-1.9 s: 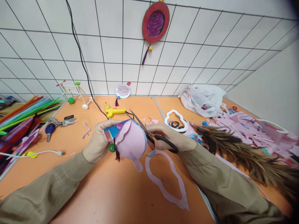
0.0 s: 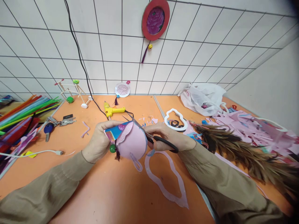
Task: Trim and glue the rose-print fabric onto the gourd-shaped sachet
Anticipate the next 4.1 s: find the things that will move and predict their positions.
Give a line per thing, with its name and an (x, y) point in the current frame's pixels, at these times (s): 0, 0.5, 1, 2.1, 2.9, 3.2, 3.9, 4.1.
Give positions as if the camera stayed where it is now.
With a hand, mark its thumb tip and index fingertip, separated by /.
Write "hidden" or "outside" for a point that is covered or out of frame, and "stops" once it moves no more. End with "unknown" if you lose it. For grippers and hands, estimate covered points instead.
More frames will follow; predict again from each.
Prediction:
black-handled scissors: (148, 134) (148, 134) (147, 134) (146, 133) (146, 133) (146, 132) (147, 130) (150, 125)
right hand: (146, 150)/(154, 144) (150, 148)/(154, 144) (150, 149)/(150, 146) (149, 146)/(149, 146) (150, 146)/(153, 146) (147, 147)/(152, 145) (148, 142)/(150, 143) (149, 137)/(146, 135)

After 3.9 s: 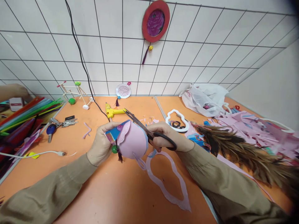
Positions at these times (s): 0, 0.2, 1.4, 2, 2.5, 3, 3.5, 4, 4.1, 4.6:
gourd-shaped sachet with rose-print fabric and tassel: (129, 139) (129, 139) (125, 143) (144, 175) (134, 175) (136, 205) (137, 202) (131, 192) (130, 189) (119, 168)
black-handled scissors: (148, 131) (151, 127) (155, 127) (157, 139) stops
left hand: (127, 131)/(123, 125) (128, 134)/(123, 125) (128, 148)/(139, 130) (139, 201)/(150, 187) (117, 191)/(135, 216) (131, 197)/(124, 178) (126, 190)/(125, 188) (119, 180)/(118, 184) (115, 178)/(117, 178) (113, 156)/(116, 154)
right hand: (149, 144)/(151, 144) (150, 138)/(147, 137) (154, 134)/(159, 128) (140, 131)/(137, 141) (144, 165)/(134, 126) (151, 184)/(140, 134) (145, 196)/(143, 176) (136, 185)/(138, 173) (134, 186)/(136, 171) (130, 185)/(137, 175)

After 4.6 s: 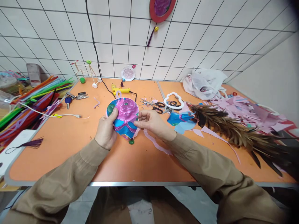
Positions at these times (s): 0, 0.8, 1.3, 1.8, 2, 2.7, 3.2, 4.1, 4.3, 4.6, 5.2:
left hand: (120, 106)/(121, 109) (118, 104)/(120, 106) (123, 107)/(128, 108) (129, 113)/(126, 110) (128, 113)/(127, 110) (123, 109)/(122, 112) (122, 108)/(120, 114) (127, 111)/(124, 116) (128, 112)/(125, 116) (130, 113)/(128, 116) (130, 114)/(128, 114)
right hand: (131, 124)/(136, 123) (129, 125)/(133, 127) (131, 124)/(135, 125) (131, 121)/(136, 123) (131, 120)/(136, 122) (131, 122)/(137, 123) (133, 120)/(136, 121) (136, 110)/(137, 115) stops

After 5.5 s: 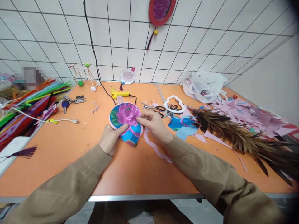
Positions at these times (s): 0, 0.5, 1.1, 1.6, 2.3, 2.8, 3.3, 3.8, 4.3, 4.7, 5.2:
gourd-shaped sachet with rose-print fabric and tassel: (128, 122) (121, 119) (120, 119) (120, 118) (120, 120) (121, 122) (117, 122) (116, 119) (118, 124) (128, 133) (134, 149)
left hand: (133, 123)/(130, 121) (126, 120)/(125, 118) (125, 120)/(123, 123) (125, 119)/(122, 121) (125, 120)/(123, 120) (125, 123)/(123, 126) (120, 121)/(116, 126) (119, 119)/(118, 116) (123, 123)/(120, 128) (131, 134)/(131, 134) (135, 150)/(135, 149)
right hand: (135, 117)/(139, 122) (140, 115)/(134, 129) (125, 133)/(128, 136) (126, 132)/(128, 136) (124, 137)/(128, 139) (122, 146)/(126, 146) (137, 139)/(136, 143) (144, 124)/(142, 127) (135, 123)/(135, 127) (133, 118)/(132, 112) (130, 135)/(127, 132)

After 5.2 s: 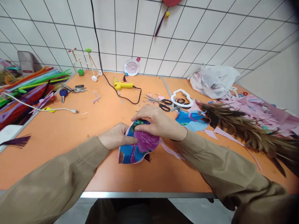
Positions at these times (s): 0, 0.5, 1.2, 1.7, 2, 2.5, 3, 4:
gourd-shaped sachet with rose-print fabric and tassel: (139, 142) (138, 141) (134, 136) (134, 136) (134, 133) (137, 133) (137, 133) (140, 131)
left hand: (141, 143)/(140, 142) (140, 143)/(139, 142) (138, 132)/(132, 136) (138, 129)/(129, 135) (137, 125)/(129, 132) (139, 128)/(131, 135) (139, 128)/(129, 135) (136, 136)/(130, 134)
right hand: (135, 126)/(132, 123) (139, 128)/(136, 125) (138, 125)/(144, 124) (137, 124)/(144, 124) (144, 130)/(149, 126) (145, 131)/(149, 127) (144, 129)/(148, 127) (147, 126)/(147, 126)

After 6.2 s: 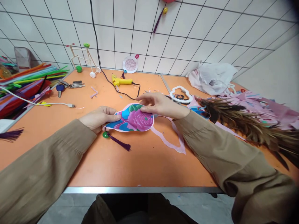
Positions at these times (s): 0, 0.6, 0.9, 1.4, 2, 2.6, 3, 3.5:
gourd-shaped sachet with rose-print fabric and tassel: (132, 119) (128, 113) (134, 121) (135, 122) (137, 102) (133, 108) (129, 113) (127, 112)
left hand: (127, 118)/(120, 124) (128, 121)/(123, 124) (125, 106)/(128, 111) (128, 116)/(123, 117) (124, 111)/(120, 120) (131, 102)/(135, 95) (130, 102)/(129, 100) (128, 102)/(125, 100)

